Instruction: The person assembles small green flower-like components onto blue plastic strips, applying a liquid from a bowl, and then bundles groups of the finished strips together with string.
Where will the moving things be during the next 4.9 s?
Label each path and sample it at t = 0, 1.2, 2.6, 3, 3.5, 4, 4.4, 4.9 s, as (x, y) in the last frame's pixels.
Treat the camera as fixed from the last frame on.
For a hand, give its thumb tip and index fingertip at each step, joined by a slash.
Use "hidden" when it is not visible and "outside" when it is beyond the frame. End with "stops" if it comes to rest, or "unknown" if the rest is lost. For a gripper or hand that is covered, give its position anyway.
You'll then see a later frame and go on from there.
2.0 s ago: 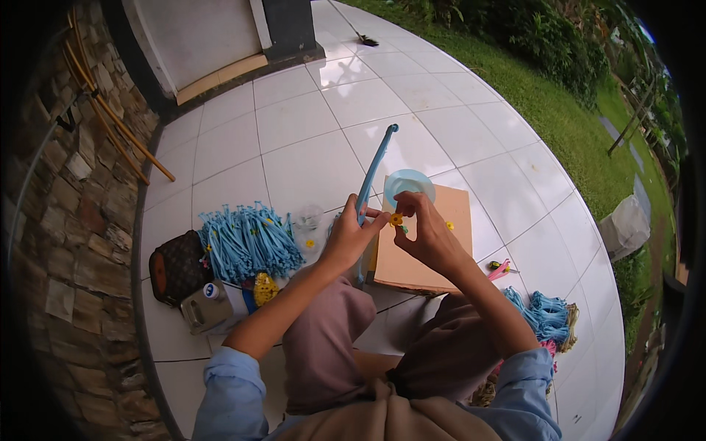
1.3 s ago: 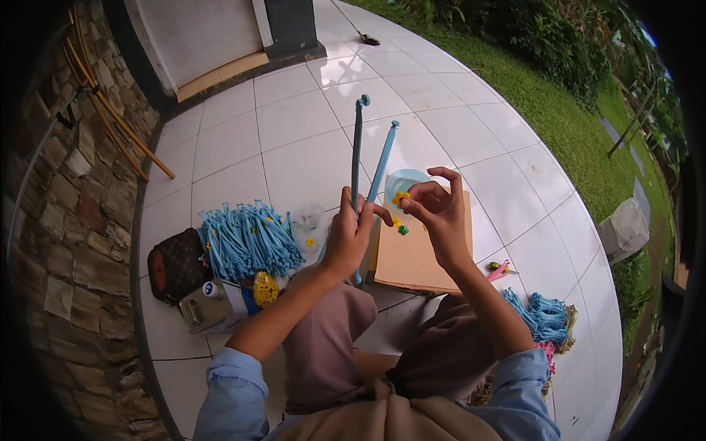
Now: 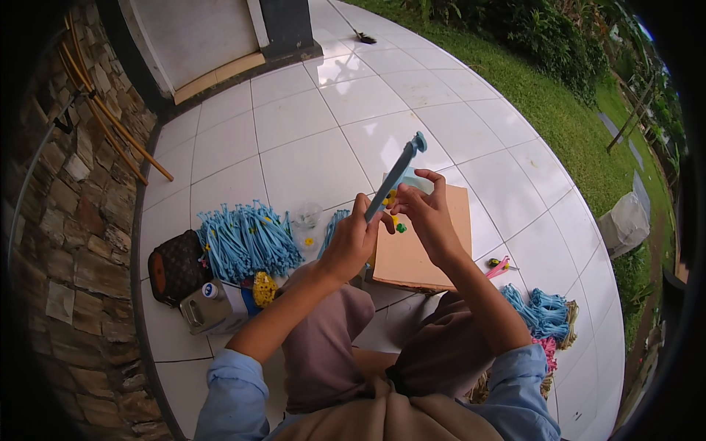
pair of blue plastic straps: (368, 214) (254, 232) hidden hidden hidden hidden hidden hidden
pair of blue plastic straps: hidden hidden (333, 226) (300, 181) (350, 174) (373, 211) (359, 219) (359, 194)
left hand: (378, 216)/(374, 207) (235, 211)/(229, 209) (328, 234)/(325, 216) (282, 196)/(296, 163) (347, 182)/(334, 174) (365, 218)/(346, 205) (373, 223)/(353, 219) (374, 194)/(362, 200)
right hand: (394, 192)/(414, 174) (270, 236)/(273, 228) (337, 225)/(349, 214) (324, 177)/(334, 154) (392, 153)/(405, 111) (451, 214)/(472, 171) (459, 196)/(474, 165) (423, 228)/(424, 208)

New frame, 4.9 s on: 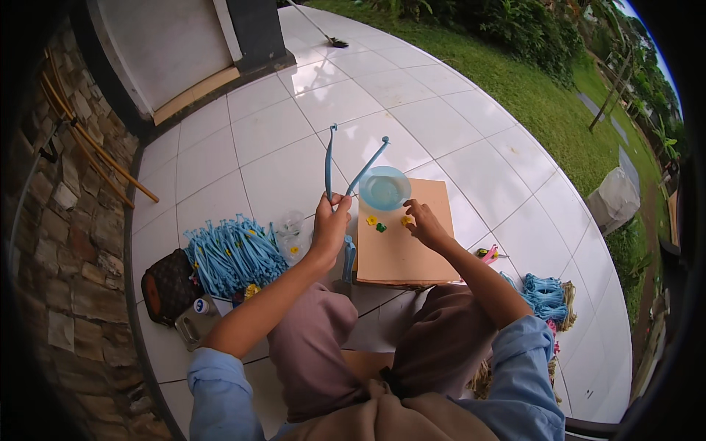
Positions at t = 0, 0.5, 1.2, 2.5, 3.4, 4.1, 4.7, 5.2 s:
pair of blue plastic straps: (335, 198) (344, 203) (347, 205) (360, 200) (325, 180) (383, 224) (357, 190) (342, 195)
yellow plastic flower: (407, 220) (400, 209) (375, 211) (380, 190) (339, 150) hidden hidden hidden
left hand: (350, 197)/(338, 204) (362, 204)/(347, 209) (373, 204)/(352, 205) (374, 204)/(360, 202) (336, 163)/(323, 172) (364, 231)/(384, 195) (342, 196)/(343, 192) (343, 190)/(353, 193)
right hand: (406, 226)/(405, 206) (401, 216)/(405, 182) (387, 221)/(377, 207) (391, 190)/(414, 176) (343, 227)/(367, 178) (382, 197)/(385, 181) (426, 205)/(440, 154) (417, 222)/(414, 199)

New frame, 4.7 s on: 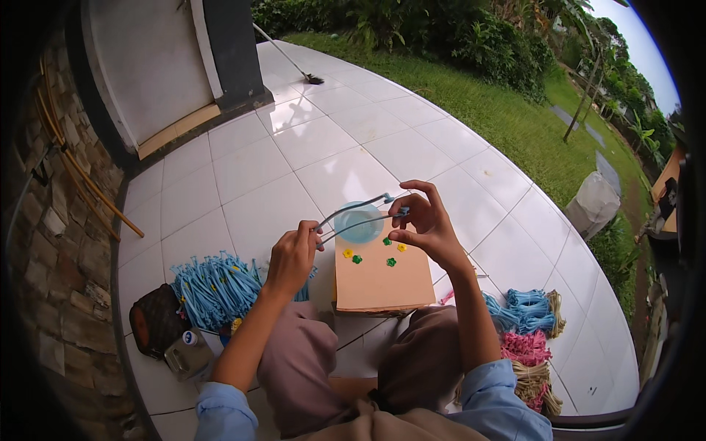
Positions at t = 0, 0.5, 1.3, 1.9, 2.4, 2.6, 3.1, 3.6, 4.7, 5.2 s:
pair of blue plastic straps: (328, 225) (315, 230) (320, 241) (323, 241) (332, 235) (341, 234) (342, 235) (342, 233) (303, 210) (237, 256)
green plastic flower: (390, 261) (390, 261) (374, 243) (353, 251) (362, 222) (349, 226) (348, 224) (347, 224) (319, 192) hidden
left hand: (315, 232)/(315, 227) (316, 226)/(326, 228) (338, 232)/(332, 243) (349, 243)/(330, 246) (335, 227)/(339, 240) (340, 227)/(344, 242) (342, 230)/(346, 242) (341, 230)/(344, 243) (286, 224)/(277, 212) (218, 233)/(209, 231)
right hand: (389, 235)/(401, 187) (389, 251)/(385, 230) (378, 253)/(373, 226) (360, 260)/(351, 241) (370, 223)/(385, 206) (357, 226)/(375, 210) (356, 224)/(379, 212) (357, 221)/(381, 208) (331, 175)/(353, 155) (241, 279)/(244, 258)

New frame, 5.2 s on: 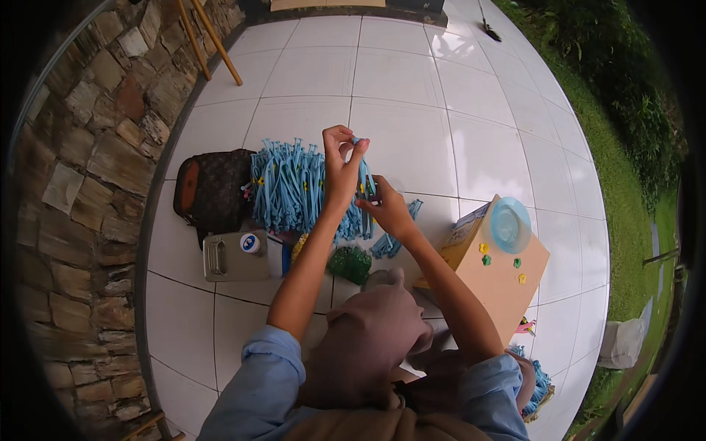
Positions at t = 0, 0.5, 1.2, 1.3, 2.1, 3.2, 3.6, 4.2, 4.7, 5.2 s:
pair of blue plastic straps: (365, 176) (336, 190) hidden hidden hidden hidden hidden hidden hidden hidden
pair of blue plastic straps: hidden hidden (408, 223) (408, 221) (542, 232) (512, 275) (503, 256) (506, 257) (508, 250) (517, 288)
left hand: (366, 141)/(353, 131) (324, 178)/(320, 169) (401, 233)/(400, 217) (401, 223)/(400, 205) (510, 216)/(519, 204) (523, 261)/(508, 274) (507, 262)/(512, 234) (509, 259)/(508, 250) (513, 251)/(513, 257) (511, 281)/(501, 293)
right hand: (354, 204)/(369, 180) (347, 189)/(346, 174) (408, 231)/(423, 228) (418, 219)/(433, 214) (561, 273)/(590, 228) (579, 288)/(594, 272) (577, 300)/(572, 263) (565, 298)/(594, 274) (532, 296)/(544, 264) (588, 297)/(605, 283)

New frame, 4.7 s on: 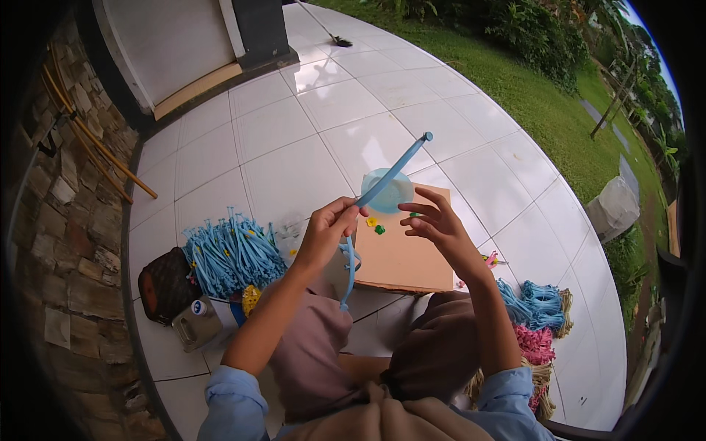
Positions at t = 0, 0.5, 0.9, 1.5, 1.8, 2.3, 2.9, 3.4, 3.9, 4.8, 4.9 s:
pair of blue plastic straps: (353, 209) (369, 232) (327, 209) (318, 215) (319, 215) (330, 217) (346, 208) (360, 206) stops
green plastic flower: (379, 229) (379, 229) (379, 229) (379, 229) (377, 224) (361, 218) (376, 191) (368, 193) stops
left hand: (356, 208)/(364, 213) (368, 231)/(371, 245) (331, 192)/(335, 214) (327, 198)/(328, 216) (337, 200)/(335, 215) (355, 210)/(352, 212) (348, 197)/(359, 217) (357, 201)/(362, 220) stops
right hand: (404, 231)/(409, 200) (459, 196)/(476, 172) (430, 216)/(435, 198) (384, 235)/(379, 221) (382, 232)/(376, 206) (368, 232)/(364, 197) (381, 195)/(408, 173) (375, 193)/(404, 181) stops

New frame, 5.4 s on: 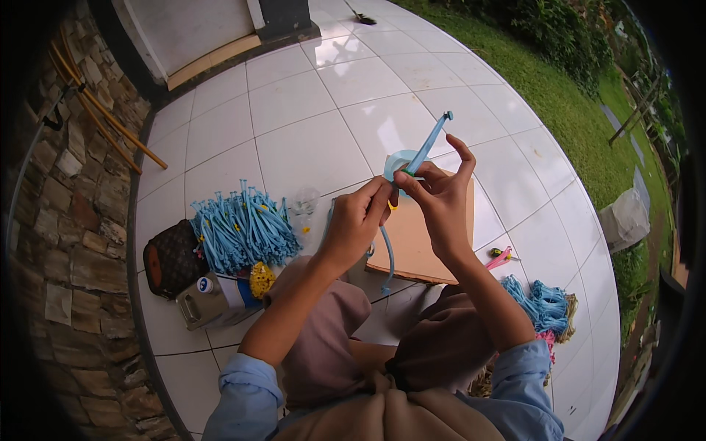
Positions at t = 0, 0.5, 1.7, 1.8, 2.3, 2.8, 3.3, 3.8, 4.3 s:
pair of blue plastic straps: (394, 190) (368, 179) (351, 202) (353, 203) (331, 206) (347, 212) (346, 204) (334, 199) (337, 198)
green plastic flower: (405, 173) (380, 159) hidden hidden hidden hidden hidden hidden hidden
left hand: (389, 186)/(389, 206) (369, 169)/(377, 183) (354, 208)/(344, 198) (354, 207)/(341, 199) (325, 185)/(352, 195) (367, 211)/(350, 209) (362, 196)/(346, 206) (351, 191)/(335, 200) (356, 193)/(338, 202)
right hand: (400, 172)/(443, 139) (407, 161)/(428, 125) (434, 214)/(422, 173) (435, 215)/(430, 172) (444, 192)/(449, 169) (453, 179)/(461, 155) (432, 186)/(441, 162) (398, 209)/(384, 195) (394, 204)/(383, 183)

